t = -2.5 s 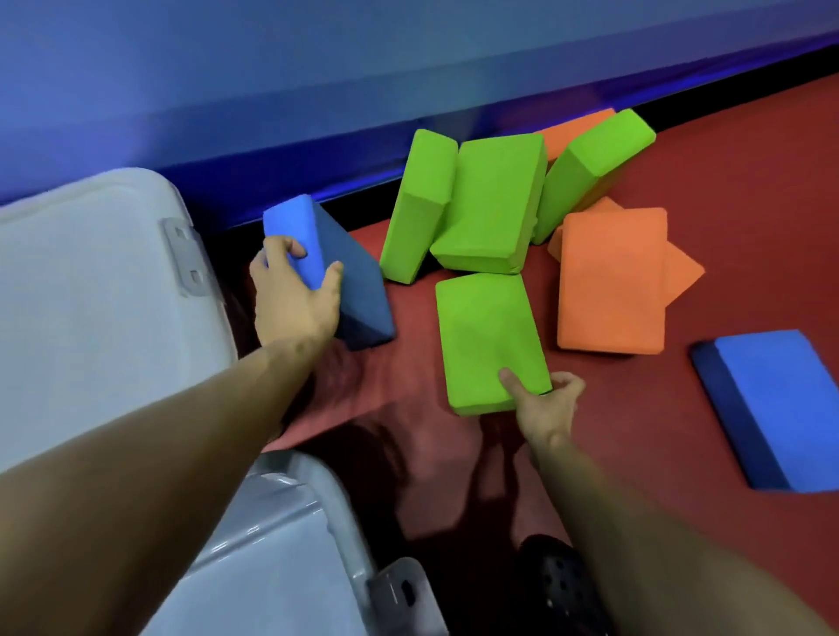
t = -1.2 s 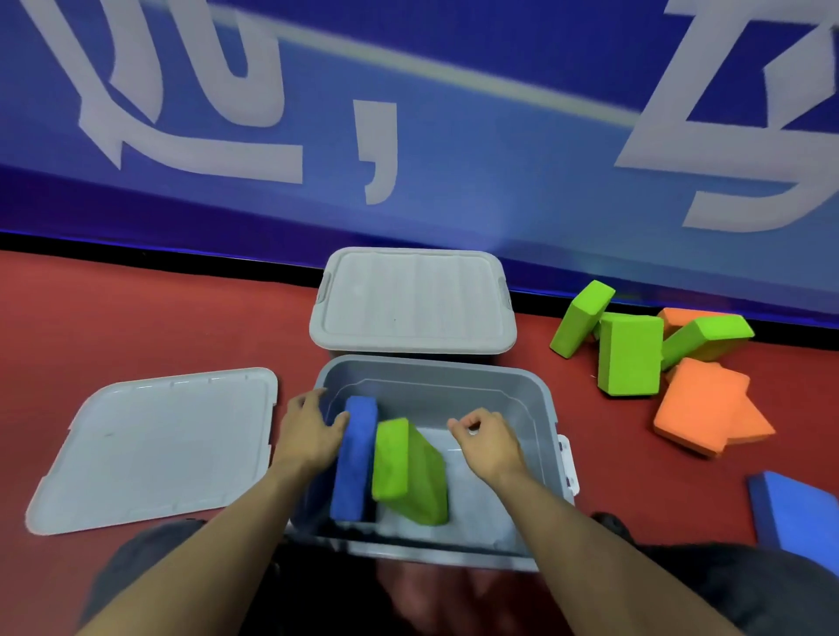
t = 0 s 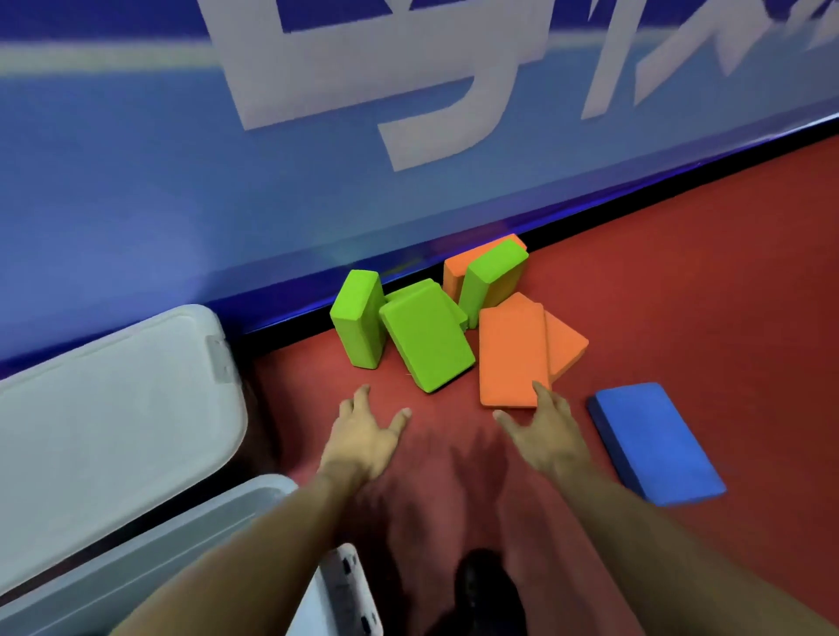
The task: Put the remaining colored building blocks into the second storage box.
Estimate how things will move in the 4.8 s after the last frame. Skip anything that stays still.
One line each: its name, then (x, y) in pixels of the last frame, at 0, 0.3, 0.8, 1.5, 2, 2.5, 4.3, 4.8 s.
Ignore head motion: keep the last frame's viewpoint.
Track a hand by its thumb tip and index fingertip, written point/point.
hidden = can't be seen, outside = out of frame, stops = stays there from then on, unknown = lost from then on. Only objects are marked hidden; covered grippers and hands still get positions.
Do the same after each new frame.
blue foam block: (654, 443) (654, 443) (654, 443) (654, 443) (654, 443) (654, 443) (474, 461) (487, 462)
green foam block: (427, 338) (427, 338) (430, 342) outside outside outside stops
orange foam block: (513, 354) (513, 354) (506, 367) (220, 570) outside outside stops
left hand: (408, 409)/(367, 386) (421, 308)/(388, 288) (433, 332)/(404, 313) outside outside outside (452, 439)/(431, 443) (460, 437)/(442, 440)
right hand: (495, 409)/(538, 383) (503, 372)/(563, 374) (504, 374)/(545, 378) outside/(200, 521) outside outside/(332, 572) (497, 429)/(523, 410) unknown

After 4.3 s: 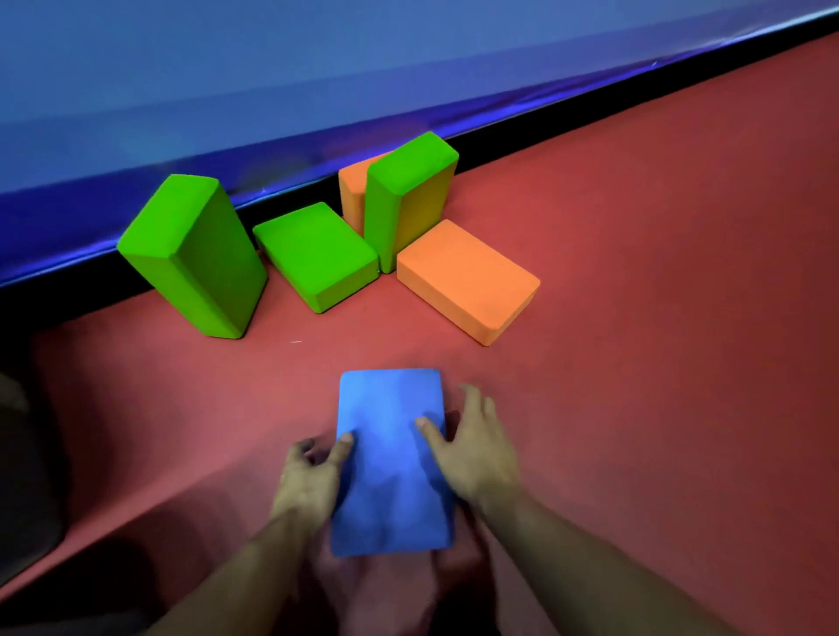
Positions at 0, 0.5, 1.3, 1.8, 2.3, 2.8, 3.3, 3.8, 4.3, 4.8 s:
blue foam block: (391, 459) (415, 457) (373, 411) outside hidden outside stops
green foam block: (409, 197) (411, 192) (415, 184) outside hidden hidden hidden hidden hidden hidden
left hand: (351, 440)/(321, 446) (366, 433)/(342, 436) (310, 383)/(294, 421) unknown

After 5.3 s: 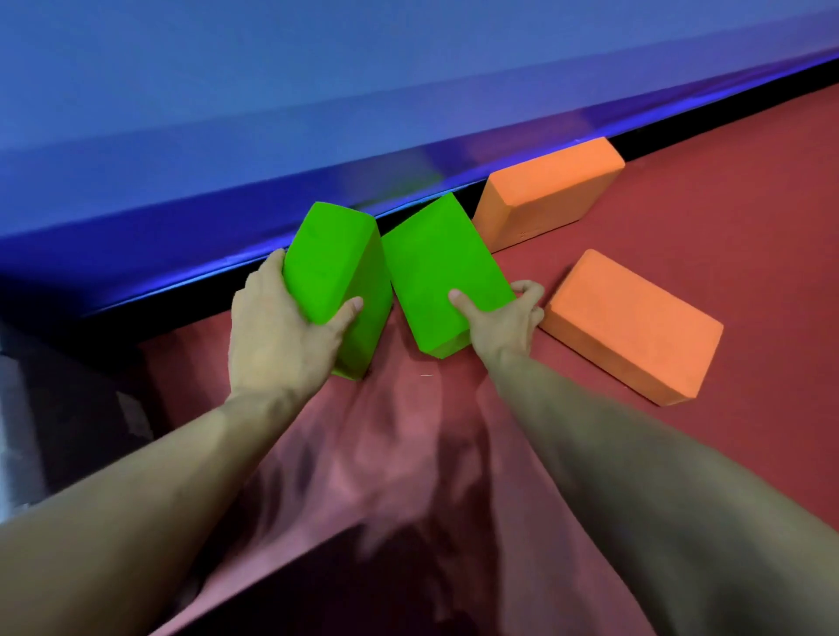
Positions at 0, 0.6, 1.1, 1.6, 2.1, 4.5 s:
green foam block: (447, 273) (447, 622) hidden outside stops

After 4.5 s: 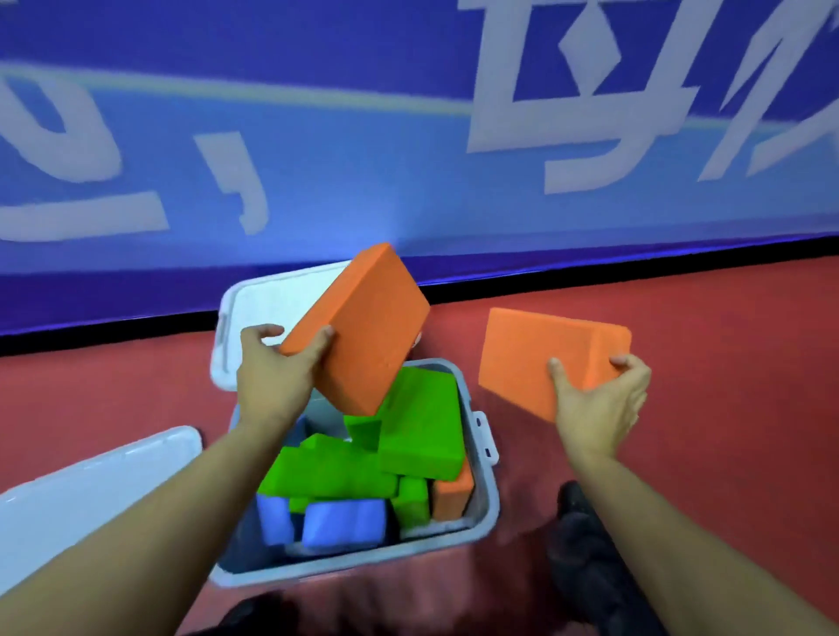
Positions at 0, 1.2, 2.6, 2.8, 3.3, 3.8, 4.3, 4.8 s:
blue foam block: (275, 505) (275, 505) (269, 477) (269, 484) (267, 487) (266, 503) (268, 518) (273, 526)
green foam block: (328, 475) (328, 475) (328, 475) (271, 497) (252, 500) (271, 458) (235, 417) (248, 407)
orange foam block: (361, 328) (310, 449) (296, 459) (299, 437) stops
orange foam block: (551, 363) (402, 401) (377, 409) stops
left hand: (331, 326)/(281, 332) (287, 428)/(280, 462) (270, 441)/(253, 444) (266, 452)/(253, 453) (254, 471)/(245, 474) (249, 489)/(250, 474) (255, 534)/(246, 462) (260, 544)/(250, 475)
right hand: (555, 376)/(611, 373) (371, 432)/(391, 414) (266, 448)/(300, 438) (232, 477)/(267, 455) (251, 529)/(277, 482) (238, 442)/(289, 428) (223, 401)/(276, 408) (251, 382)/(284, 404)

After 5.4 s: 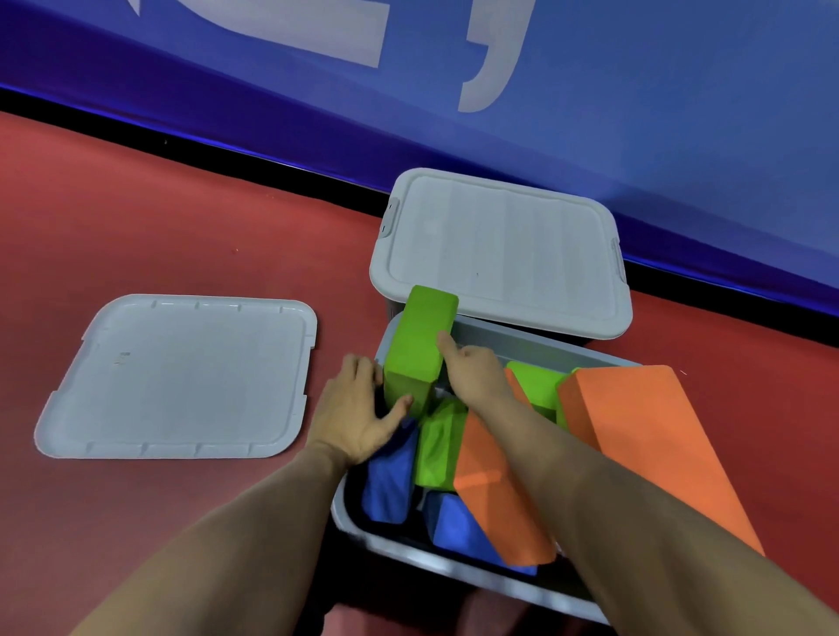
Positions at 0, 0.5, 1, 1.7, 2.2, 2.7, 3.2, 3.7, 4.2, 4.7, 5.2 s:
green foam block: (440, 446) (460, 449) (456, 451) (471, 450) (466, 428) (475, 413) (474, 419) (474, 416) (477, 401) (466, 393) (460, 392)
green foam block: (419, 349) (426, 330) (426, 329) (429, 351) (433, 359) (440, 364) (424, 374) (432, 382) (432, 377) (427, 374) (423, 373)
left hand: (410, 396)/(378, 388) (445, 350)/(433, 321) (442, 353)/(431, 325) (445, 380)/(413, 333) (449, 393)/(415, 340) (460, 392)/(422, 367) (442, 398)/(409, 388) (448, 434)/(407, 388) (438, 422)/(429, 367) (431, 417)/(420, 366) (436, 414)/(415, 365)
right hand: (438, 332)/(448, 374) (462, 397)/(480, 376) (430, 444)/(439, 384) (438, 424)/(462, 400) (438, 404)/(486, 388) (457, 374)/(506, 385) (459, 386)/(514, 389) (457, 383)/(511, 385) (468, 367)/(518, 375) (457, 368)/(492, 382) (449, 365)/(480, 379)

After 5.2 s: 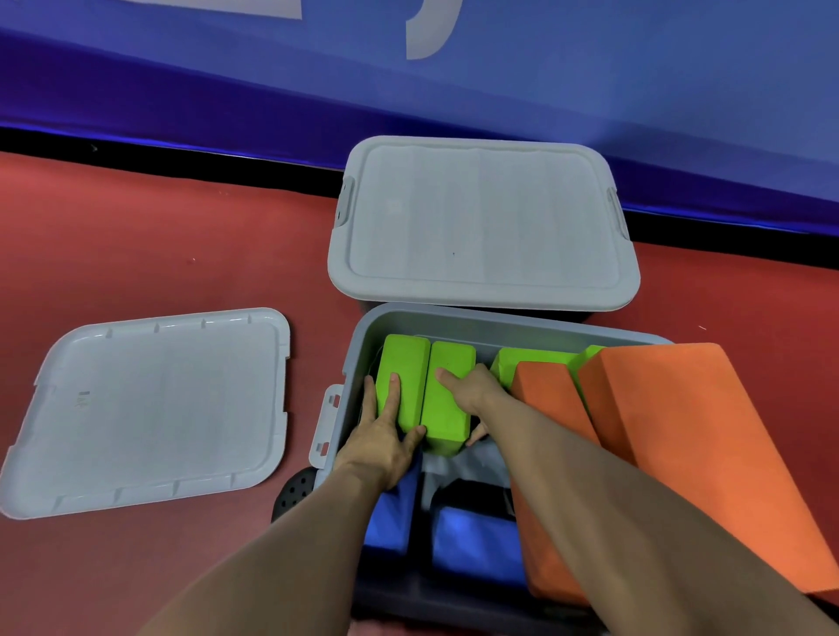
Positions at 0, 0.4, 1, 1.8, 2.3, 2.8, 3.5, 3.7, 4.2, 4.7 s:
blue foam block: (478, 545) (478, 545) (478, 545) (478, 545) (478, 545) (474, 536) (522, 526) (522, 520) outside outside
green foam block: (447, 396) (453, 404) (466, 505) stops
green foam block: (401, 380) (406, 386) (416, 461) stops
orange foam block: (553, 479) (553, 479) (586, 541) (569, 513) (490, 446) (437, 423) (427, 412) (451, 426) (466, 480) (510, 607)
left hand: (422, 426)/(392, 372) (428, 432)/(399, 374) (512, 454)/(472, 380) (587, 578)/(513, 466) (489, 420)/(431, 385) (428, 386)/(394, 378) (442, 373)/(382, 349) (456, 379)/(401, 359) (501, 418)/(445, 401) (503, 493)/(461, 490)
right hand: (432, 366)/(471, 374) (434, 381)/(481, 372) (553, 520)/(596, 441) (552, 501)/(576, 454) (519, 527)/(542, 477) (458, 571)/(481, 491) (500, 498)/(561, 461) (509, 488)/(552, 467) (500, 397)/(494, 361) (512, 473)/(504, 479)

